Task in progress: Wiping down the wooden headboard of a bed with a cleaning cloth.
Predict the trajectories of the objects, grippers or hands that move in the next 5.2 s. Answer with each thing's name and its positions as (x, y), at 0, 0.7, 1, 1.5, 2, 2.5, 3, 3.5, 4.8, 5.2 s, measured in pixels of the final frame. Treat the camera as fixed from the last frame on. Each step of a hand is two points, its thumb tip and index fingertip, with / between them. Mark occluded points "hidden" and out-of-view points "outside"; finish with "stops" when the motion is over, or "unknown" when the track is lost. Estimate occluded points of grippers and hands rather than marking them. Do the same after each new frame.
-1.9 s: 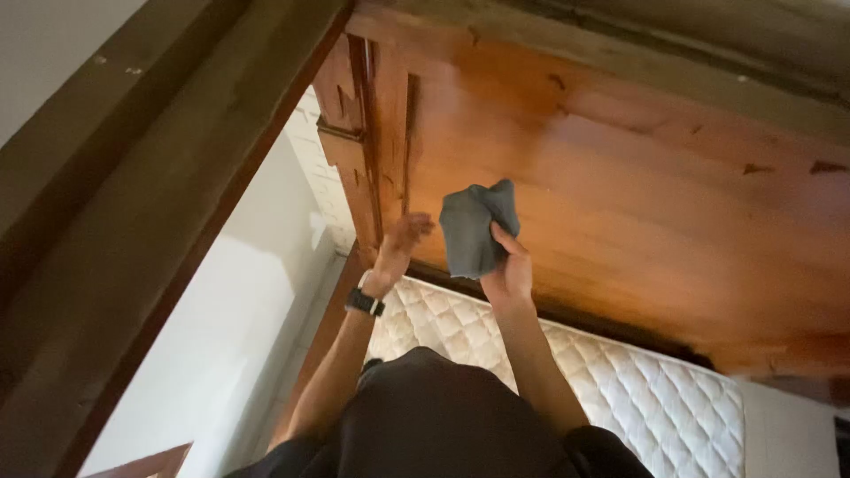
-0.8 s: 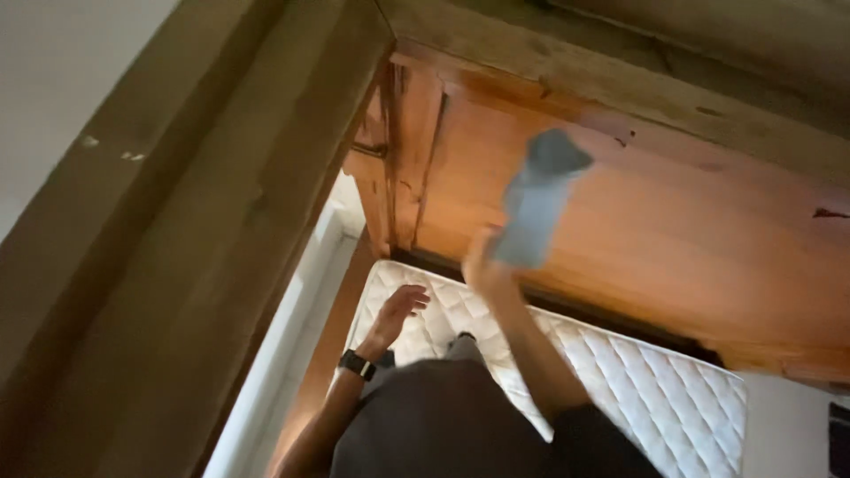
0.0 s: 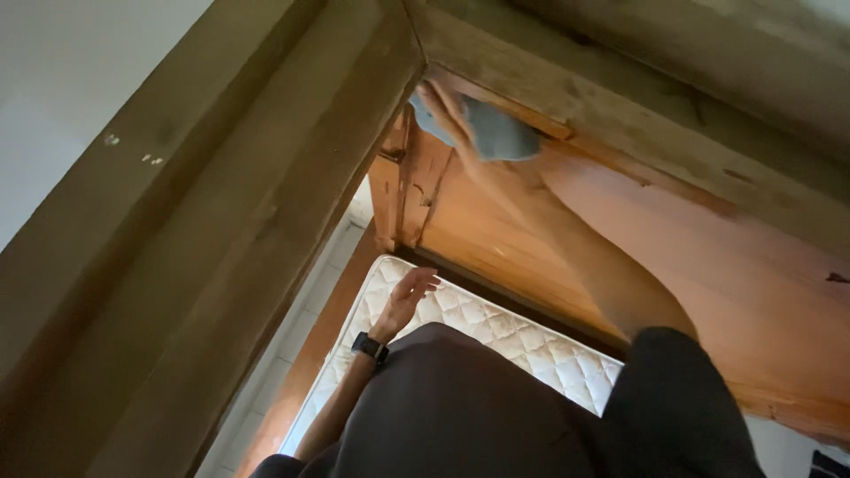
blue-gray cleaning cloth: (478, 127) (490, 135) (452, 126) (544, 176) (503, 127) (471, 97) (439, 67) (404, 63) (509, 110) (551, 145)
left hand: (425, 287)/(434, 273) (422, 291)/(435, 281) (432, 281)/(444, 274) (438, 276)/(450, 269) (461, 143)/(448, 99) (498, 107)/(453, 74) (513, 89)/(448, 63) (478, 90)/(433, 65) (578, 134)/(557, 97) (592, 166)/(599, 138)
right hand: (473, 122)/(422, 101) (461, 138)/(429, 106) (441, 117)/(396, 88) (495, 183)/(492, 144) (472, 135)/(453, 90) (493, 191)/(493, 161) (507, 332)/(499, 318) (511, 325)/(501, 311) stops

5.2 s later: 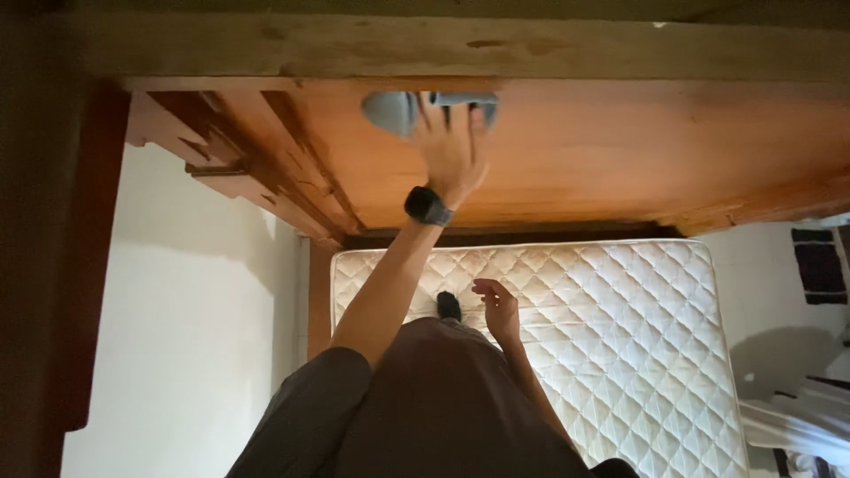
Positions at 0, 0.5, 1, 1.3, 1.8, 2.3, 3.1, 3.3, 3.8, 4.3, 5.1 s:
blue-gray cleaning cloth: (422, 112) (424, 112) (481, 128) (487, 124) (520, 116) (506, 151) (484, 139) (494, 128) (495, 142) (520, 106) (516, 122)
left hand: (476, 111)/(466, 79) (493, 105)/(476, 91) (440, 137)/(437, 107) (455, 134)/(442, 101) (475, 101)/(482, 81) (431, 146)/(437, 124) (382, 154)/(393, 135) (374, 136)/(396, 120) (382, 158)/(407, 136) (396, 106)/(437, 96) (394, 127)/(422, 102)
right hand: (489, 289)/(475, 284) (488, 294)/(478, 283) (470, 213)/(467, 197) (526, 173)/(520, 148) (543, 135)/(527, 103) (554, 172)/(530, 138) (547, 149)/(529, 119) (554, 129)/(537, 97) (572, 127)/(547, 97) (569, 98)/(551, 77) (605, 123)/(595, 141)

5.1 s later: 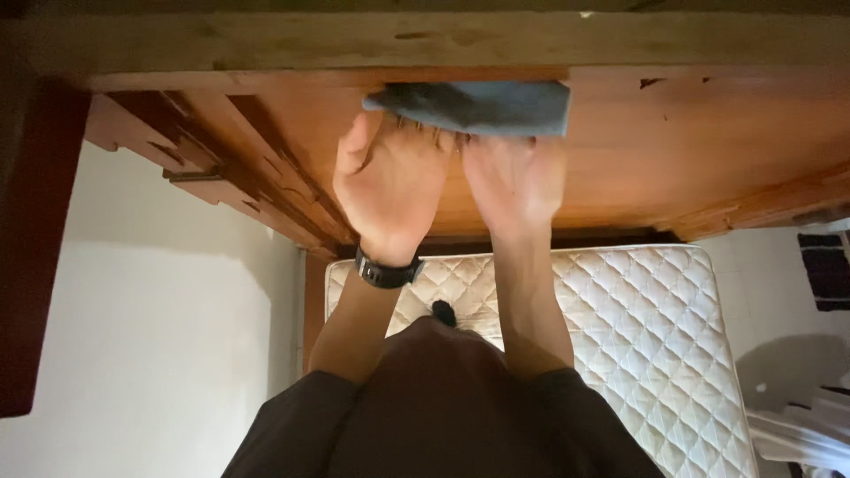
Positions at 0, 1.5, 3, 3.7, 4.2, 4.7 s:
blue-gray cleaning cloth: (471, 108) (439, 123) (173, 145) (162, 131) (237, 116) (220, 111)
left hand: (362, 117)/(386, 92) (313, 146)/(332, 124) (42, 163)/(41, 144) (102, 166)/(104, 154) (167, 149)/(165, 141) (165, 144)/(153, 136)
right hand: (552, 105)/(539, 120) (530, 128)/(500, 103) (274, 119)/(246, 109) (232, 110)/(205, 93) (319, 101)/(289, 90) (285, 77)/(254, 64)

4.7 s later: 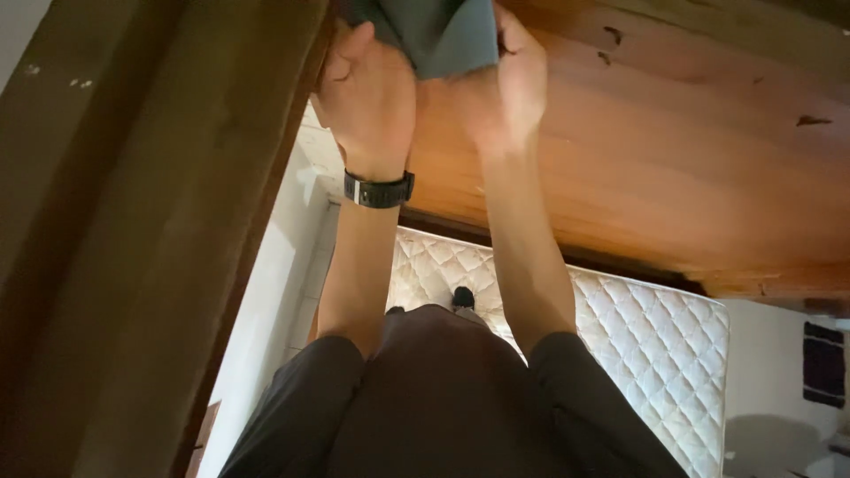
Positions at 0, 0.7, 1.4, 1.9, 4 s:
blue-gray cleaning cloth: (428, 32) (538, 60) (608, 46) (577, 64) outside
left hand: (363, 48)/(363, 36) (429, 78)/(449, 45) (537, 67)/outside (525, 110)/(516, 16) (591, 201)/(600, 176)
right hand: (499, 18)/outside (541, 96)/(592, 66) (786, 26)/(739, 13) (734, 57)/(678, 57) (806, 201)/outside

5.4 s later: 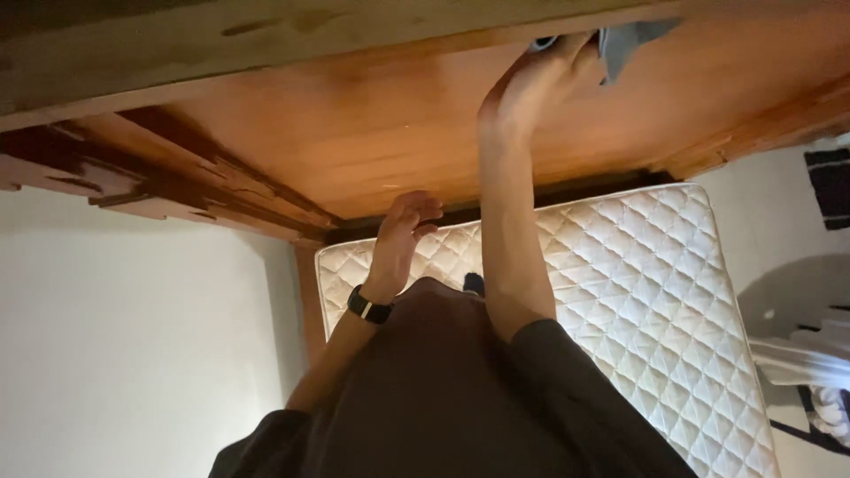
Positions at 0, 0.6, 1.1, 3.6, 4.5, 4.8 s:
blue-gray cleaning cloth: (614, 42) (557, 55) (466, 60) (203, 58) (219, 60) (250, 98)
left hand: (418, 218)/(425, 193) (394, 219)/(403, 195) (383, 223)/(393, 199) (266, 253)/(271, 233) (277, 239)/(282, 221) (274, 241)/(279, 222)
right hand: (582, 26)/(582, 8) (519, 48)/(522, 36) (394, 68)/(384, 81) (235, 87)/(203, 76) (243, 79)/(237, 66) (287, 114)/(241, 108)

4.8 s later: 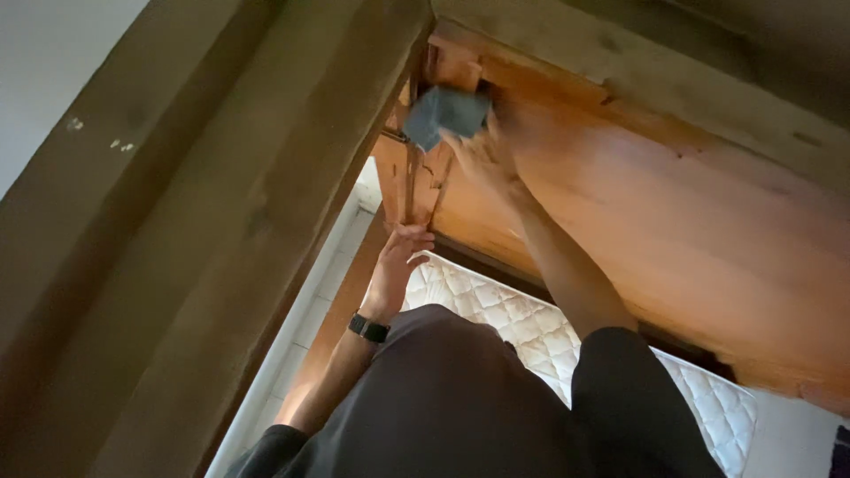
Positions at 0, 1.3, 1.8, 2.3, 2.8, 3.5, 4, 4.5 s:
blue-gray cleaning cloth: (445, 116) (461, 134) (461, 70) (618, 152) (601, 149) (796, 263) (802, 276) (806, 275)
left hand: (408, 243)/(420, 229) (402, 253)/(414, 238) (408, 254)/(420, 244) (416, 255)/(432, 252) (444, 267)/(456, 261) (542, 302)/(551, 298) (604, 324)/(610, 318) (647, 345)/(653, 336)
right hand: (462, 142)/(435, 119) (459, 162)/(455, 134) (455, 105)/(448, 81) (573, 153)/(593, 142) (612, 165)/(605, 142) (732, 243)/(749, 247) (789, 261)/(773, 276) (786, 260)/(783, 262)

